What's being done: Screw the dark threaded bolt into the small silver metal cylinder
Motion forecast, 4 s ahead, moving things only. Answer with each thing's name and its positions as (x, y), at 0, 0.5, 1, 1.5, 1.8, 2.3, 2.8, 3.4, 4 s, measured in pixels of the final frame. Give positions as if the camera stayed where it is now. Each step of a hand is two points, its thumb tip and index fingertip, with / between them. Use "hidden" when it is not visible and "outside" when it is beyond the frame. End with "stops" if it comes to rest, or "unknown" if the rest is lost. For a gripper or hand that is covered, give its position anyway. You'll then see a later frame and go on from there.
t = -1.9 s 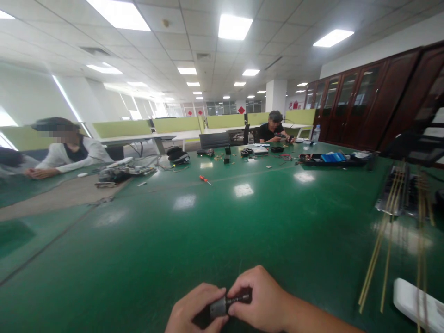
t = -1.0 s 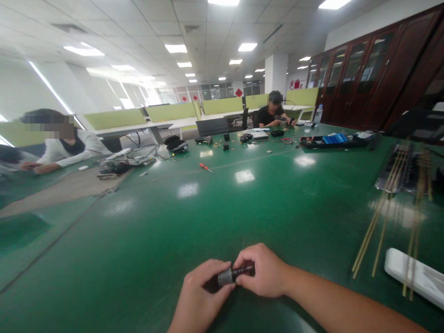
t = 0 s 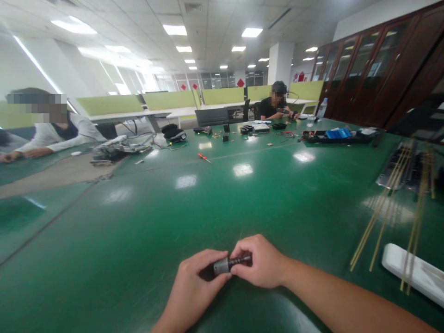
left hand: (228, 271)/(229, 258) (226, 273)/(228, 258) (226, 272)/(228, 258) (227, 273)/(228, 259) (227, 272)/(227, 258) (226, 273)/(225, 258) (225, 271)/(224, 256) (224, 269)/(222, 254) (222, 268)/(220, 254)
right hand: (233, 272)/(231, 266) (235, 270)/(233, 267) (234, 272)/(235, 268) (235, 272)/(236, 269) (235, 271)/(236, 268) (235, 270)/(237, 267) (235, 268)/(238, 265) stops

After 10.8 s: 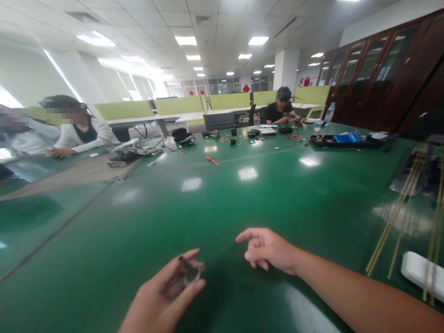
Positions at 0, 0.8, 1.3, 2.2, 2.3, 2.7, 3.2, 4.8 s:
small silver metal cylinder: (191, 276) (229, 245) (232, 247) (234, 246) (234, 246) (233, 246) stops
dark threaded bolt: (185, 265) (240, 238) (247, 241) (250, 243) (250, 242) (249, 242) stops
left hand: (210, 273)/(203, 249) (236, 248)/(238, 236) (237, 253)/(238, 242) (240, 251)/(242, 241) (240, 252)/(242, 242) (239, 251)/(241, 240) (239, 251)/(240, 240) (237, 250)/(237, 238)
right hand: (246, 257)/(238, 243) (245, 248)/(240, 227) (246, 251)/(241, 238) (246, 249)/(244, 246) (247, 249)/(244, 246) (247, 248)/(244, 246) (247, 248)/(244, 246) (248, 247)/(248, 245)

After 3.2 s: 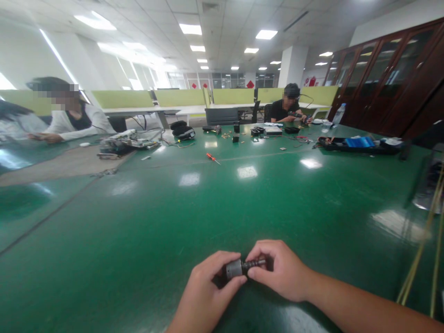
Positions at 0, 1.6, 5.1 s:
right hand: (251, 273)/(248, 269) (253, 272)/(253, 269) (248, 290)/(243, 283)

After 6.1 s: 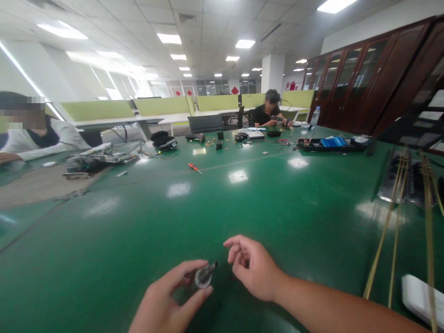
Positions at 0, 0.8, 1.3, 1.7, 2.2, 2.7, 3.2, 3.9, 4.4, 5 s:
small silver metal cylinder: (203, 278) (205, 273) (208, 273) (213, 277) (215, 276) (214, 279) (213, 280) (210, 278) (209, 276) (206, 274)
dark threaded bolt: (211, 269) (223, 267) (226, 266) (231, 269) (232, 268) (232, 271) (231, 272) (230, 271) (229, 270) (226, 266)
left hand: (212, 285)/(210, 267) (216, 278)/(212, 263) (218, 279)/(216, 268) (218, 281)/(219, 270) (222, 281)/(221, 270) (221, 285)/(220, 273) (220, 285)/(220, 273) (218, 282)/(217, 268) (217, 281)/(216, 267) (215, 278)/(212, 264)
right hand: (234, 274)/(223, 252) (229, 281)/(223, 264) (226, 279)/(222, 270) (227, 280)/(222, 274) (230, 279)/(224, 274) (227, 282)/(223, 278) (227, 283)/(224, 279) (227, 280)/(226, 278) (228, 278)/(228, 277) (229, 272)/(229, 272)

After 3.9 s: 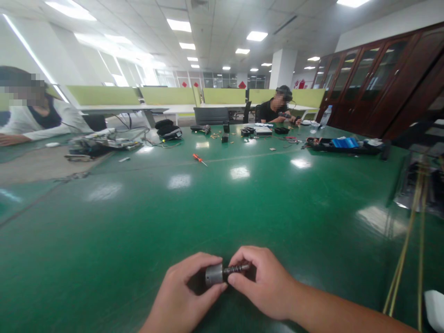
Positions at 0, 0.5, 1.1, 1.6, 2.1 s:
small silver metal cylinder: (214, 275) (213, 273) (210, 271) (209, 269) (208, 266)
dark threaded bolt: (235, 269) (234, 268) (231, 264) (230, 262) (230, 260)
left hand: (222, 280)/(222, 265) (221, 279)/(221, 264) (219, 275)/(217, 261) (218, 275)/(215, 260) (217, 272)/(215, 256)
right hand: (232, 279)/(231, 276) (233, 277)/(233, 276) (235, 271)/(235, 270) (236, 266)/(236, 269) (237, 264)/(237, 267)

